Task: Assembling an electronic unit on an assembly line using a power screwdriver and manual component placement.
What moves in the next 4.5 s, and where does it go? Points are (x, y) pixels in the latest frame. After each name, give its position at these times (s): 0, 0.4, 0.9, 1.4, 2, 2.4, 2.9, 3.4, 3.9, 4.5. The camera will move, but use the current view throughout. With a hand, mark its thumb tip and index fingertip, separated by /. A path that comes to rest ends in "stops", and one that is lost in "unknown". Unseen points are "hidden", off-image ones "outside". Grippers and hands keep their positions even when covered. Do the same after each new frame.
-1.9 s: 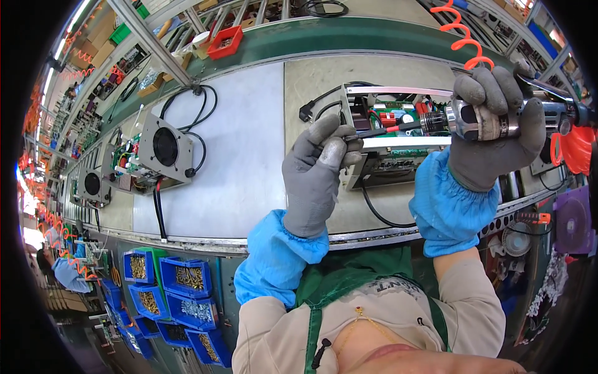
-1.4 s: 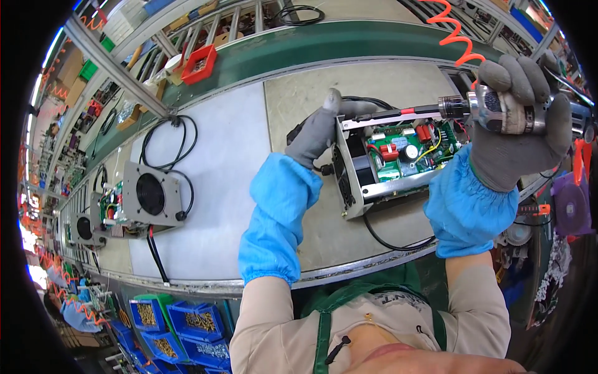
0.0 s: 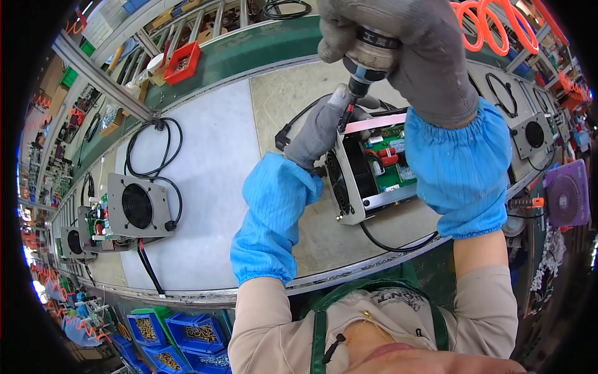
pneumatic screwdriver: (374, 49) (371, 45) (527, 168) (565, 250) (563, 262) (559, 248) (553, 237) (551, 239) (553, 244) (553, 250)
open electronic unit with circuit board: (383, 164) (380, 164) (393, 152) stops
left hand: (344, 92)/(371, 101) (333, 88)/(361, 94) (289, 270)/(285, 258) (233, 319)/(228, 315) (467, 218)/(463, 193) (471, 214)/(463, 189) (466, 213)/(462, 194) (468, 217)/(465, 199) (463, 218)/(459, 193) (466, 221)/(458, 193)

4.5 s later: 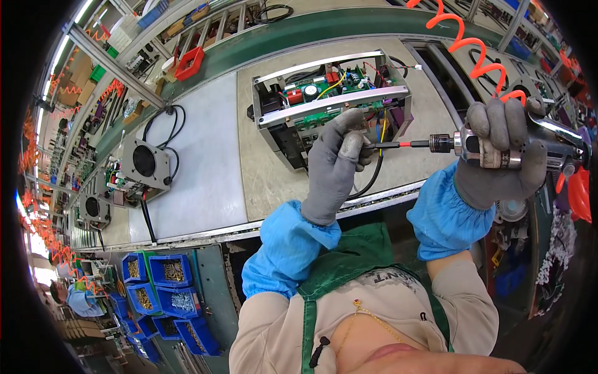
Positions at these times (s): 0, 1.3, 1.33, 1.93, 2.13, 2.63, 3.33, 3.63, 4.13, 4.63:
pneumatic screwdriver: (495, 150) (511, 115) (511, 112) (468, 24) (449, 18) (451, 21) (439, 17) (422, 5) (414, 0) outside
left hand: (358, 132)/(355, 114) (347, 56)/(362, 54) (351, 57)/(362, 54) (369, 52)/(365, 49) (372, 58)/(369, 57) (373, 58)/(370, 55) (376, 59)/(373, 56) (377, 61)/(375, 57) (382, 67)/(382, 58) (378, 67)/(381, 58)
right hand: (542, 156)/(538, 96) (551, 126)/(543, 72) (550, 123)/(542, 70) (494, 14)/outside (463, 6)/outside (462, 10)/(440, 6) (427, 1)/(417, 1) outside outside outside

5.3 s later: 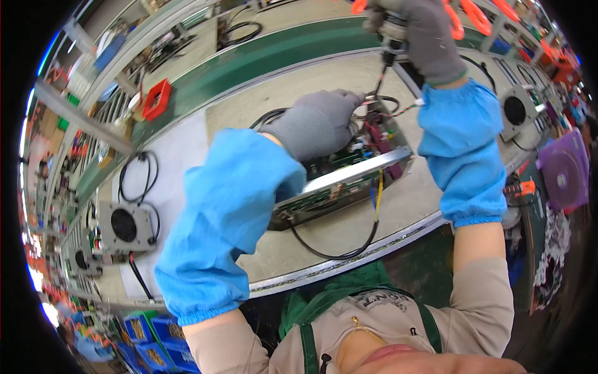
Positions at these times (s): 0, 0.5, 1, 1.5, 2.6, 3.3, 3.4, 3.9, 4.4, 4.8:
pneumatic screwdriver: (394, 28) (451, 24) (539, 138) (550, 226) (552, 226) (544, 228) (539, 223) (490, 154) (459, 151) (413, 129)
left hand: (347, 120)/(353, 97) (223, 182)/(220, 175) (215, 163)/(214, 162) (377, 178)/(390, 171) (394, 197)/(379, 174) (391, 191)/(387, 187) (398, 186)/(393, 179) (399, 169)/(394, 162) (406, 158)/(397, 155) (413, 156)/(406, 150)
right hand: outside outside (567, 72)/(546, 92) unknown

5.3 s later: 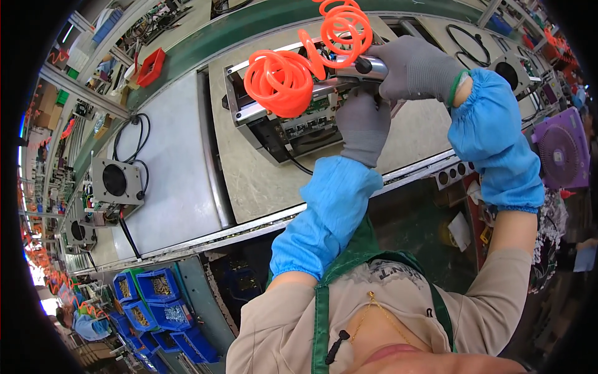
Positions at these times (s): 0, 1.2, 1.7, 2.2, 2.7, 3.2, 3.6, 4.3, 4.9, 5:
pneumatic screwdriver: (360, 69) (528, 76) (518, 60) (484, 42) (429, 11) (435, 3) (429, 3) (419, 4) outside (506, 5)
left hand: (384, 99)/(376, 92) (365, 34)/(366, 35) (383, 68)/(391, 63) (382, 67)/(391, 58) (372, 65)/(382, 58) (378, 69)/(388, 61) (385, 70)/(389, 62) (378, 69)/(386, 58) (232, 188)/(219, 181) (234, 192)/(222, 187)
right hand: (393, 91)/(372, 60) (515, 64)/(506, 35) (549, 59)/(532, 19) (496, 10)/outside outside outside outside outside outside unknown

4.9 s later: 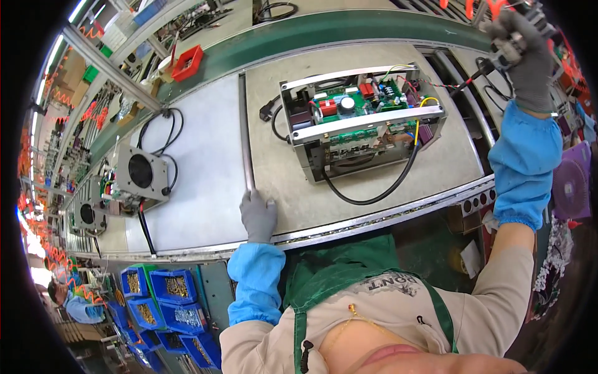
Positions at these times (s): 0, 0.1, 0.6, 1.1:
pneumatic screwdriver: (509, 49) (543, 62) (581, 251) (453, 249)
open electronic unit with circuit board: (360, 120) (352, 121) (396, 107) (457, 106)
beige work pallet: (360, 136) (353, 138) (385, 133) (433, 121)
left hand: (267, 198)/(253, 190) (267, 203)/(254, 196) (306, 185)/(300, 181) (374, 170)/(372, 165)

